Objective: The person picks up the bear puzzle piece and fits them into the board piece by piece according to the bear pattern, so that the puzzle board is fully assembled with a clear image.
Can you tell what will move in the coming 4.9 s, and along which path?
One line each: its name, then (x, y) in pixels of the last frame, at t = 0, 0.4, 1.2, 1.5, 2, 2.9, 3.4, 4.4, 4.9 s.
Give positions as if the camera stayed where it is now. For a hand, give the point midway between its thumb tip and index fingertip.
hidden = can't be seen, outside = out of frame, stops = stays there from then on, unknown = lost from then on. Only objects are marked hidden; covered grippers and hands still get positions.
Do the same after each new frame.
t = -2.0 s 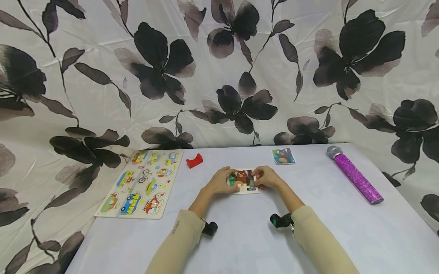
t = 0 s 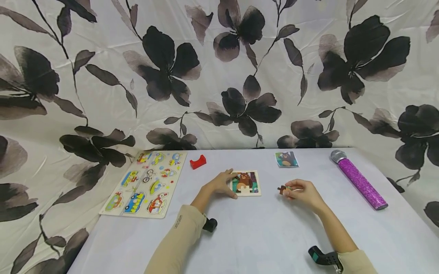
brown and orange bear puzzle piece: (284, 190) (269, 179) (263, 172) (258, 173) (252, 175) (243, 186) stops
right hand: (278, 189) (265, 177) (254, 170) (252, 170) (247, 172) (237, 186) (236, 188) (239, 188) (241, 189)

